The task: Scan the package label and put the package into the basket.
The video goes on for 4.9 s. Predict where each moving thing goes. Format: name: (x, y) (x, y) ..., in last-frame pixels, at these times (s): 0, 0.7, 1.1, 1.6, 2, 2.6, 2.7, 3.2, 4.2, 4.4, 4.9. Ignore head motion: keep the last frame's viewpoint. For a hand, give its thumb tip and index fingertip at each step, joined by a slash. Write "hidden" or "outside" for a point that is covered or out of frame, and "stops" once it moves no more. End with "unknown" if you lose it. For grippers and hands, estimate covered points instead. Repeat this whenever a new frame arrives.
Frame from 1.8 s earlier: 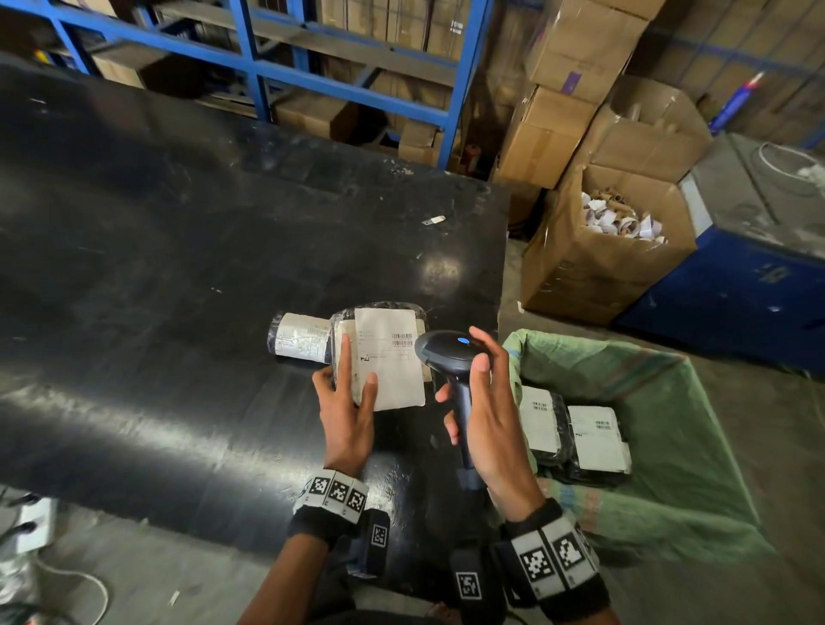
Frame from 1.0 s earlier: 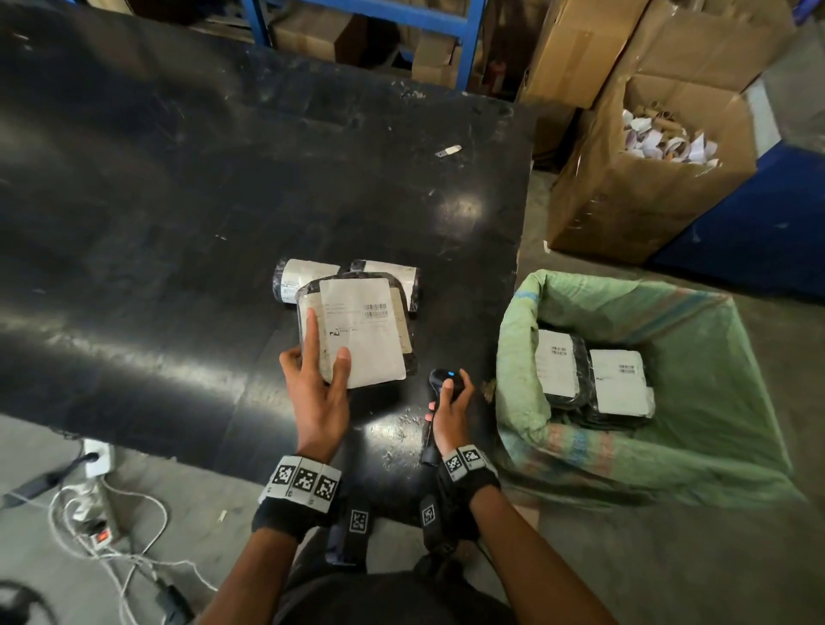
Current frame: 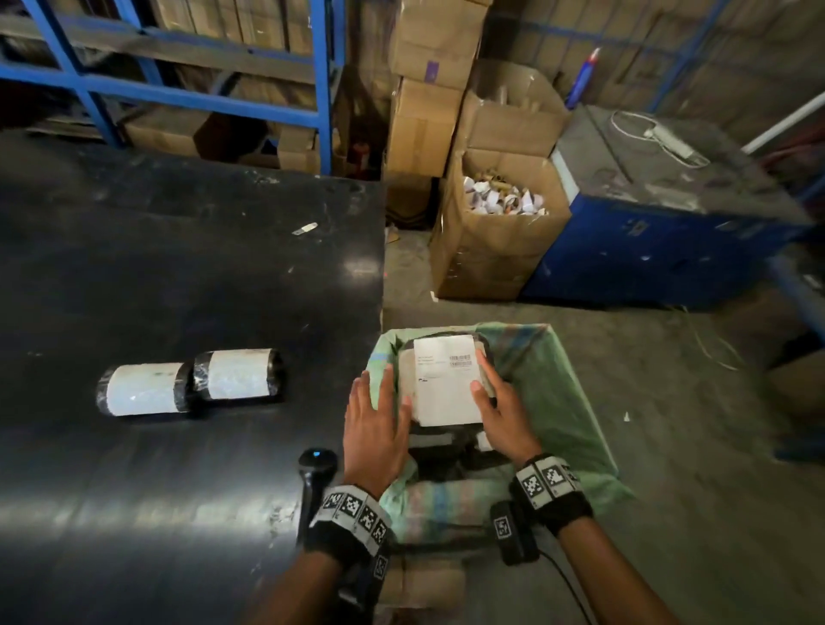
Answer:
black handheld barcode scanner: (313, 487) (313, 487) (313, 487) (313, 487) (313, 487) (306, 478) (291, 466) (187, 411) (283, 478) (282, 486) (282, 486)
flat rectangular package with white label: (445, 380) (491, 406) (492, 411) (500, 412) stops
black cylindrical package with white label: (144, 389) (144, 389) (144, 389) (144, 389) (143, 388) (140, 393) (130, 387) (156, 370) (172, 398) (193, 408) (304, 431)
left hand: (405, 400)/(386, 365) (415, 425)/(391, 388) (423, 419)/(400, 384) (235, 396)/(223, 366) (130, 411)/(124, 344) (115, 417)/(125, 371) (108, 415)/(110, 365) (139, 404)/(123, 349) (151, 433)/(138, 375) (174, 441)/(165, 380) (278, 463)/(286, 394)
right hand: (472, 383)/(476, 351) (509, 399)/(508, 378) (505, 411)/(509, 379) (364, 398)/(371, 374) (299, 457)/(337, 441) (296, 456)/(307, 439) (284, 445)/(288, 425) (171, 393)/(173, 364) (277, 448)/(287, 436) (279, 453)/(310, 425) (322, 469)/(335, 395)

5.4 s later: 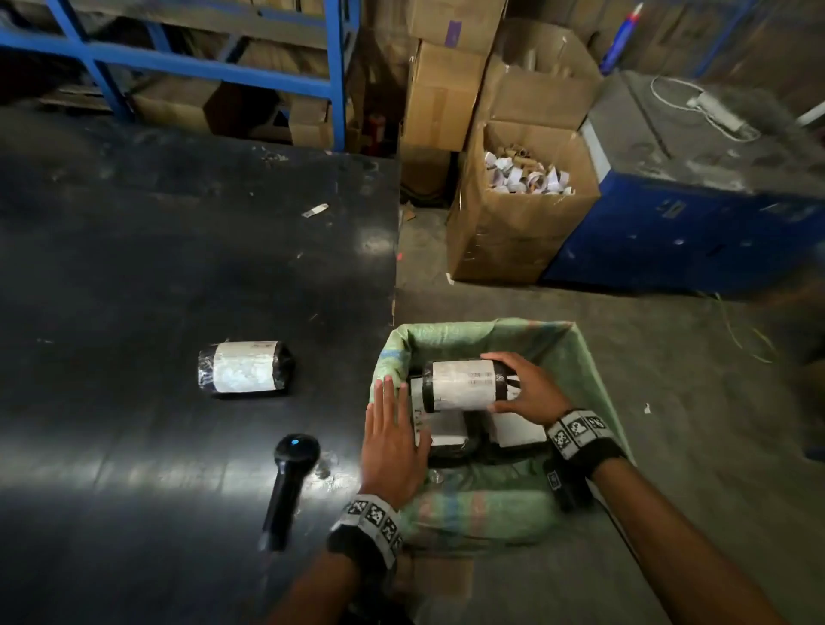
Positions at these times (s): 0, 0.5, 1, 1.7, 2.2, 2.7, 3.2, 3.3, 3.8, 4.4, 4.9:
black handheld barcode scanner: (289, 481) (289, 481) (289, 481) (292, 475) (291, 453) (257, 443) (276, 470) (283, 483) stops
black cylindrical package with white label: (467, 385) (442, 385) stops
black cylindrical package with white label: (245, 367) (245, 367) (245, 367) (239, 364) (236, 377) (231, 378) (213, 394) (206, 399) (201, 416) (339, 435) (509, 394)
left hand: (425, 424)/(399, 383) (424, 433)/(403, 391) (254, 390)/(241, 342) (215, 384)/(226, 343) (219, 414)/(210, 365) (211, 415)/(195, 366) (196, 434)/(177, 381) (188, 438)/(168, 387) (180, 460)/(160, 404) (305, 477)/(306, 404) (448, 424)/(420, 373)
right hand: (486, 415)/(482, 361) (462, 408)/(457, 364) (347, 401)/(364, 361) (278, 441)/(303, 423) (289, 421)/(297, 404) (244, 423)/(257, 391) (269, 443)/(276, 426) (276, 452)/(284, 444) (279, 449)/(301, 437) (346, 483)/(370, 406) (521, 426)/(523, 371)

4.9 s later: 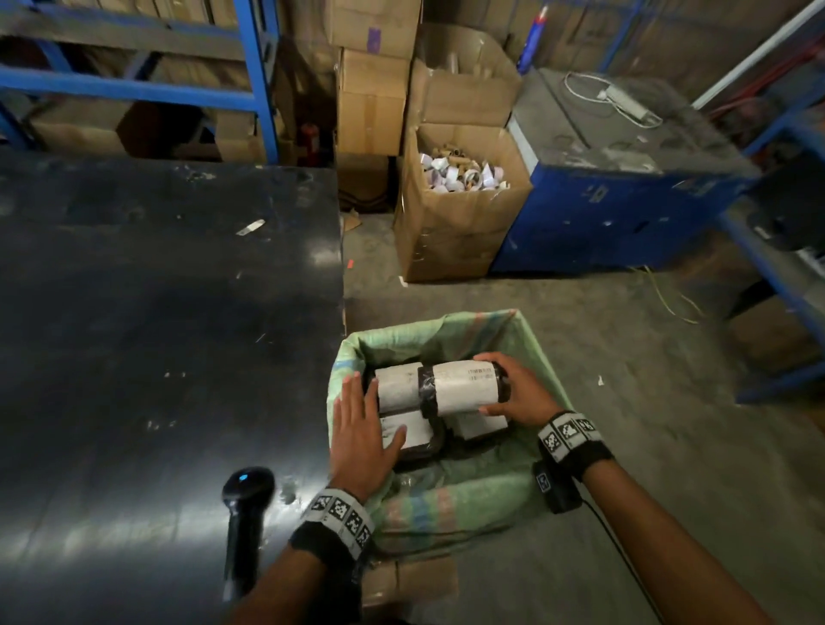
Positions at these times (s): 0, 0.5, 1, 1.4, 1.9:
black cylindrical package with white label: (464, 387) (475, 366) (466, 368) (473, 367) (473, 367)
left hand: (406, 426)/(374, 380) (395, 431)/(366, 391) (394, 430)/(366, 389) (304, 407)/(288, 372) (151, 498)/(148, 463)
right hand: (477, 416)/(474, 363) (493, 387)/(489, 350) (481, 373)/(479, 346) (400, 361)/(413, 324) (231, 488)/(262, 464)

